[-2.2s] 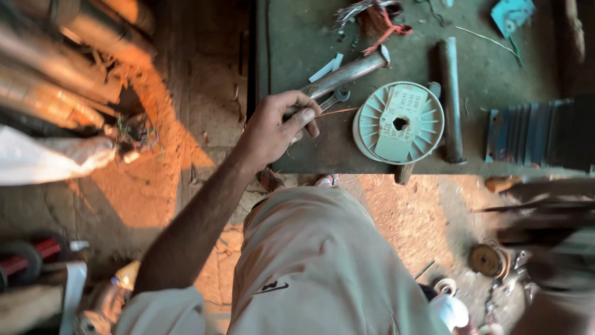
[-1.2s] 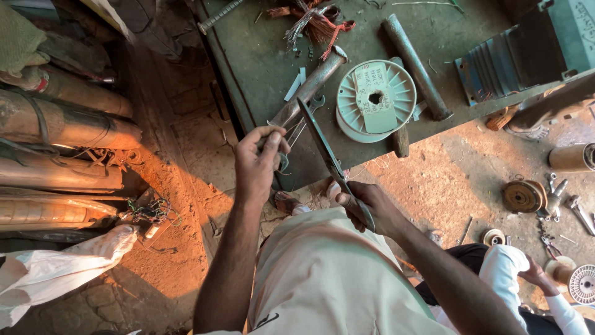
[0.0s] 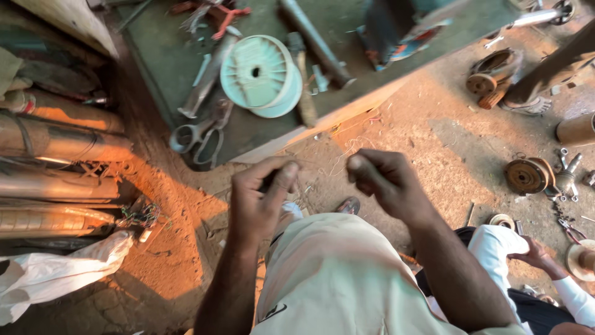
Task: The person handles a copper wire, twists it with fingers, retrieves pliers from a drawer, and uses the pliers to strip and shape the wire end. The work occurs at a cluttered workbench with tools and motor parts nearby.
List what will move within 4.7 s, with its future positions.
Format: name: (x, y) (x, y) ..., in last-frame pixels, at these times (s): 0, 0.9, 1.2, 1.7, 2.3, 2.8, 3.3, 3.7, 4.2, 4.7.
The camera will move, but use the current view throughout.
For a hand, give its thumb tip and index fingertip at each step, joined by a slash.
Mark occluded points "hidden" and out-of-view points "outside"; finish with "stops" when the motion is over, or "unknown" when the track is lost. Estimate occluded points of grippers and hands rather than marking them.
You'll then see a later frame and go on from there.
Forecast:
thin piece of copper wire: (321, 169) (414, 184) (395, 162) (364, 125) (404, 108) (444, 127) (455, 143) (457, 140) (428, 113) (453, 128)
left hand: (294, 167)/(302, 166) (405, 184)/(407, 184) (384, 158)/(387, 154) (342, 105)/(342, 100) (380, 105)/(379, 103) (424, 123)/(420, 121) (443, 141)/(443, 142) (440, 134)/(440, 127) (384, 70)/(387, 67) (429, 109)/(422, 103)
right hand: (348, 158)/(349, 180) (430, 179)/(419, 180) (411, 159)/(403, 165) (400, 140)/(402, 131) (426, 125)/(432, 102) (463, 141)/(469, 127) (456, 150)/(470, 142) (473, 149)/(485, 143) (476, 150)/(476, 149) (485, 152)/(491, 154)

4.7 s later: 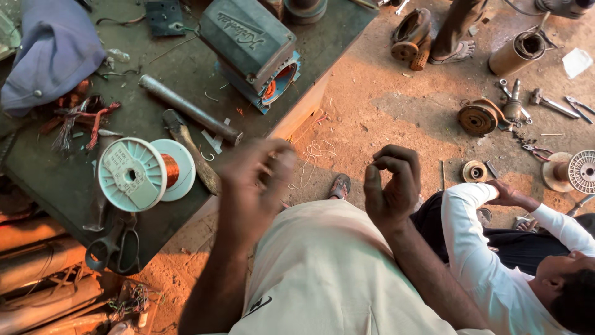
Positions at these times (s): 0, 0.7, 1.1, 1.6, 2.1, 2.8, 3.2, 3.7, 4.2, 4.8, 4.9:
thin piece of copper wire: (329, 159) (334, 164) (337, 168) (334, 173) (334, 176) (333, 176) (328, 169) (335, 179) (333, 177) (326, 171) (331, 171)
left hand: (290, 160)/(288, 150) (326, 163)/(330, 162) (325, 163)/(328, 165) (327, 173)/(332, 178) (328, 180)/(331, 179) (325, 175)/(328, 177) (314, 169)/(321, 175) (317, 178)/(322, 179) (322, 181)/(329, 179) (316, 169)/(321, 174) (323, 171)/(327, 176)
right hand: (372, 164)/(377, 164) (354, 163)/(346, 163) (352, 167)/(349, 171) (343, 176)/(338, 174) (340, 175)/(341, 169) (339, 177)/(339, 170) (351, 172)/(340, 170) (353, 172)/(345, 153) (347, 177)/(340, 174) (362, 181)/(333, 174) (356, 188)/(334, 177)

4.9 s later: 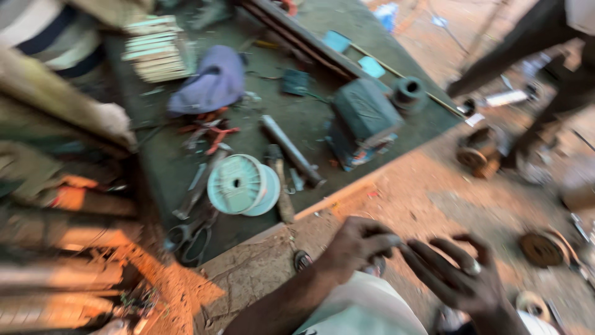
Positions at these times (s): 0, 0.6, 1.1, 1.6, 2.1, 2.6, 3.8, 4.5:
thin piece of copper wire: (402, 242) (418, 248) (407, 240) (397, 231) (406, 243) (398, 241) (416, 228) (362, 221)
left hand: (394, 240)/(395, 246) (409, 254)/(408, 247) (401, 235)/(402, 237) (396, 233)/(395, 233) (398, 244)/(396, 242) (395, 235)/(395, 238) (406, 230)/(400, 226) (357, 214)/(360, 217)
right hand: (423, 266)/(406, 248) (414, 244)/(403, 235) (418, 252)/(416, 240) (414, 259)/(415, 243) (401, 259)/(397, 243) (410, 254)/(407, 232) (412, 238)/(408, 228) (373, 227)/(370, 219)

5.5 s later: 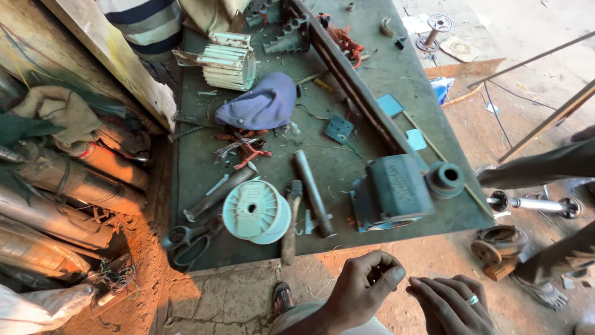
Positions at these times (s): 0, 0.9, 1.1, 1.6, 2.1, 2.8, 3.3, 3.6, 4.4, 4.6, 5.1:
thin piece of copper wire: (406, 277) (437, 259) (426, 258) (409, 261) (392, 253) (385, 255) (384, 248) (378, 250) (375, 261) (381, 258) (377, 254)
left hand: (402, 272)/(400, 274) (436, 259)/(431, 262) (423, 257)/(419, 259) (408, 265)/(403, 263) (385, 246)/(385, 250) (379, 250)/(380, 256) (366, 254)/(367, 249) (366, 250)/(368, 247) (372, 262)/(369, 262) (369, 260)/(369, 254) (377, 264)/(378, 225)
right hand: (413, 290)/(415, 279) (437, 271)/(444, 260) (427, 264)/(438, 256) (418, 267)/(408, 257) (405, 267)/(403, 252) (398, 265)/(397, 253) (414, 251)/(401, 258) (394, 277)/(411, 243) (375, 283)/(369, 273) (401, 266)/(391, 247) (383, 264)/(384, 253)

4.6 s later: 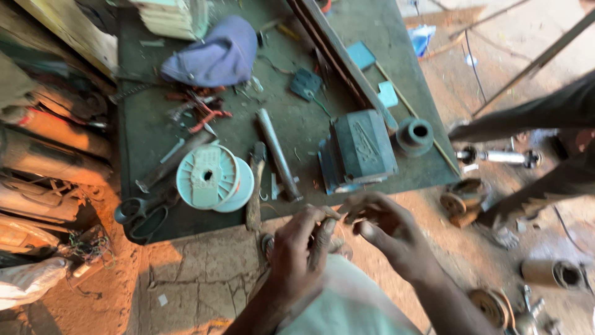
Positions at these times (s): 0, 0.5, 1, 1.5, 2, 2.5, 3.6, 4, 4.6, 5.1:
thin piece of copper wire: (344, 221) (340, 216) (334, 215) (316, 218) (317, 221) (314, 228) (307, 230) (291, 223) (294, 227) (297, 226)
left hand: (331, 223)/(331, 218) (340, 227)/(341, 187) (314, 209)/(313, 199) (281, 203)/(265, 178) (269, 204)/(271, 204) (267, 219)/(280, 202) (267, 232)/(268, 227) (256, 194)/(261, 192) (270, 200)/(267, 198) (285, 198)/(270, 209)
right hand: (363, 228)/(356, 209) (347, 225)/(349, 215) (359, 234)/(362, 232) (358, 241)/(361, 237) (365, 234)/(364, 236) (360, 239)/(361, 242) (346, 237)/(351, 235) (326, 257)/(332, 252) (326, 255)/(332, 253) (325, 262)/(320, 246)

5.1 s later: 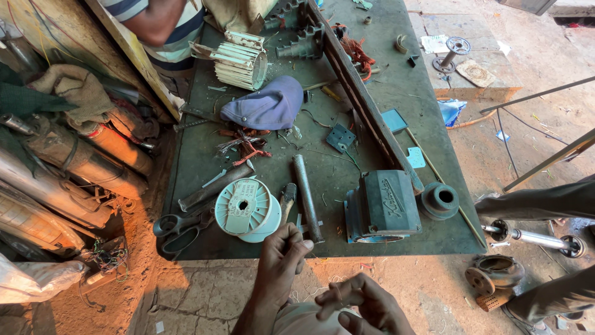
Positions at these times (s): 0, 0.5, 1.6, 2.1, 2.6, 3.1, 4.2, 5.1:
thin piece of copper wire: (318, 274) (315, 268) (378, 237) (397, 213) (393, 216) (371, 225) (280, 277) (300, 290)
left hand: (310, 244)/(294, 251) (305, 219)/(289, 235) (361, 200)/(362, 187) (399, 175)/(402, 161) (396, 174)/(398, 161) (368, 180)/(368, 167) (277, 280)/(294, 274) (296, 296)/(303, 292)
right hand: (341, 317)/(338, 298) outside/(323, 323) (411, 287)/(399, 259) (400, 255)/(414, 251) (396, 266)/(413, 255) (388, 291)/(387, 279) (284, 286)/(278, 270) (302, 297)/(304, 283)

